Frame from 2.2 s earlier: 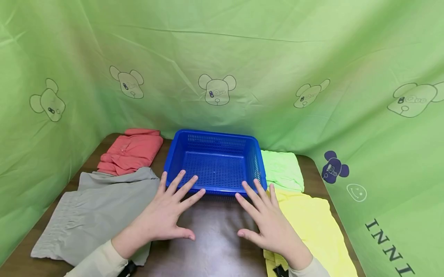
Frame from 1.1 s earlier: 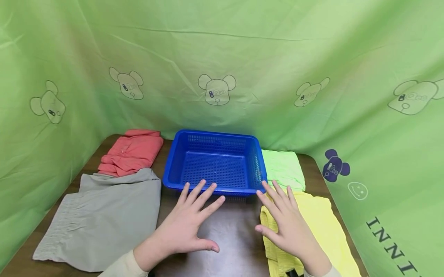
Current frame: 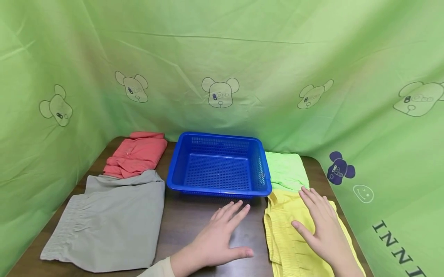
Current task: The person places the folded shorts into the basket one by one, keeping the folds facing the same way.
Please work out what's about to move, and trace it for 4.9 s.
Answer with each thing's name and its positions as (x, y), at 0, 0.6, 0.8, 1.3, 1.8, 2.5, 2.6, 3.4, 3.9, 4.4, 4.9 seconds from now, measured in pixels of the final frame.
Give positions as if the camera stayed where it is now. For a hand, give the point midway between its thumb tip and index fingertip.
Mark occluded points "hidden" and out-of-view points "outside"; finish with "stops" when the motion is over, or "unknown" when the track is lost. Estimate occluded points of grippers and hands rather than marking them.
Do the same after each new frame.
left hand: (256, 230) (262, 228) (264, 226) (270, 223) (275, 225) (281, 226) (284, 226) (284, 228) (282, 230) (281, 231) (285, 237)
right hand: (301, 208) (314, 209) (320, 209) (327, 205) (339, 209) (348, 216) (349, 218) (351, 234) (352, 243) stops

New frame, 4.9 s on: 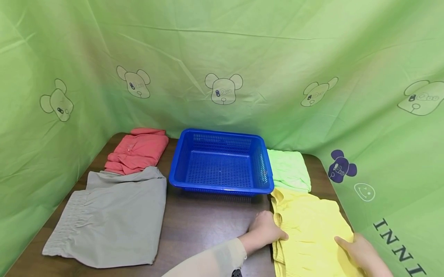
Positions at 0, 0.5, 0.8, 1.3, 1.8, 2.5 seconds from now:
folded yellow shorts: (313, 238) (314, 237) (315, 235) (319, 234) (327, 229) (312, 208)
left hand: (287, 235) (291, 232) (287, 226) (293, 223) (301, 215) (284, 187)
right hand: (350, 240) (351, 238) (351, 235) (357, 236) (366, 231) (350, 209)

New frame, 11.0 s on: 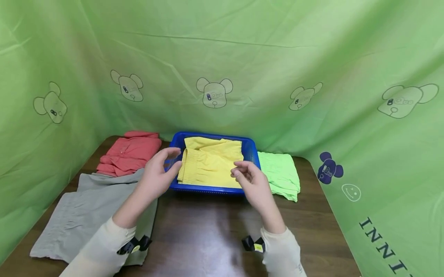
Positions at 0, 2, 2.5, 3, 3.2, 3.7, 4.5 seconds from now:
folded gray shorts: (97, 212) (109, 220) (116, 224) (123, 225) (128, 226) (139, 231) (151, 235)
left hand: (184, 157) (63, 220) (80, 228) (85, 225) (93, 227) (104, 230) (121, 226)
right hand: (238, 168) (151, 222) (153, 225) (158, 224) (164, 225) (175, 229) (186, 225)

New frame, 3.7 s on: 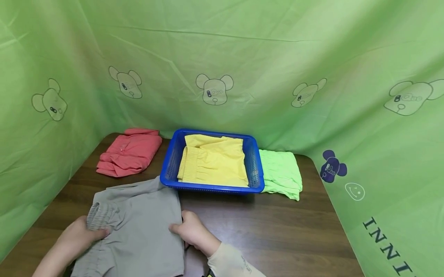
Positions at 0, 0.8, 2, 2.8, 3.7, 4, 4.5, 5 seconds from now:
folded gray shorts: (137, 230) (149, 235) (183, 200) (201, 182) (205, 182) (206, 182) (211, 171) (211, 160)
left hand: (103, 228) (120, 225) (149, 176) (168, 158) (171, 159) (172, 159) (177, 149) (179, 140)
right hand: (174, 228) (185, 225) (226, 185) (248, 172) (252, 164) (252, 163) (257, 152) (255, 144)

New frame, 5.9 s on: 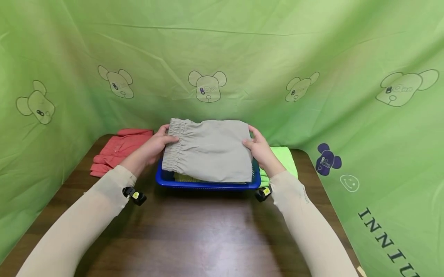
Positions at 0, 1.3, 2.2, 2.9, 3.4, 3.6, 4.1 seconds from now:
left hand: (180, 132) (181, 137) (183, 140) (183, 143) stops
right hand: (250, 132) (246, 141) (244, 154) (246, 158) (244, 160) (239, 161) (242, 158)

